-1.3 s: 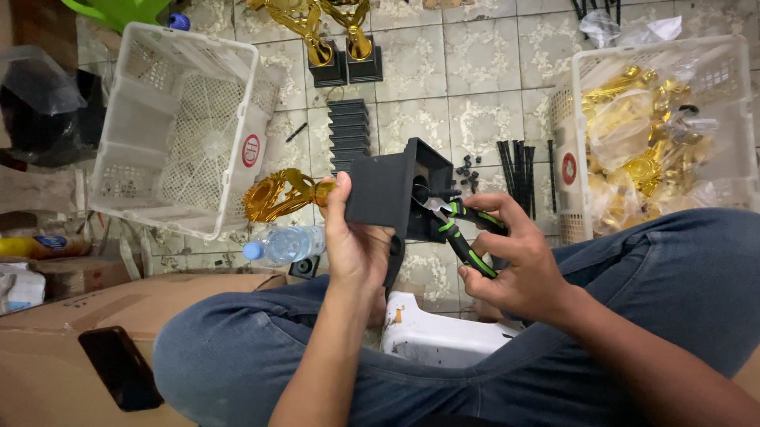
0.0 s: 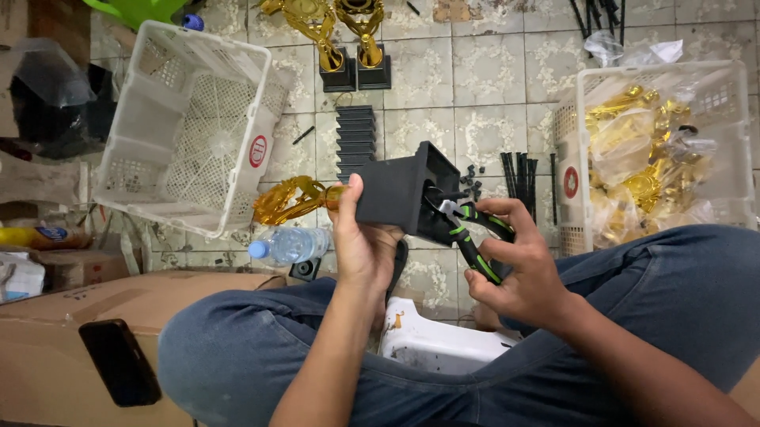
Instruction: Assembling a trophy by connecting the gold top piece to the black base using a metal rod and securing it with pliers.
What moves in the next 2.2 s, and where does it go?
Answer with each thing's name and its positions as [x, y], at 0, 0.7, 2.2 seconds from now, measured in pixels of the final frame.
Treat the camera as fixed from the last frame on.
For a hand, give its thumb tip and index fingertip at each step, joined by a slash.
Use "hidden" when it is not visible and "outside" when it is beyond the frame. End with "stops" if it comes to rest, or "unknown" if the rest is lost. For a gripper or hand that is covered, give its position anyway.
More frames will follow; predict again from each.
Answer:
gold trophy with black base: [376, 193] [375, 193] [398, 213]
green and black pliers: [465, 227] [464, 229] [456, 248]
left hand: [357, 177]/[349, 184] [358, 176]/[353, 188] [391, 188]/[361, 210]
right hand: [464, 268]/[484, 267] [462, 263]/[473, 251] [446, 271]/[453, 250]

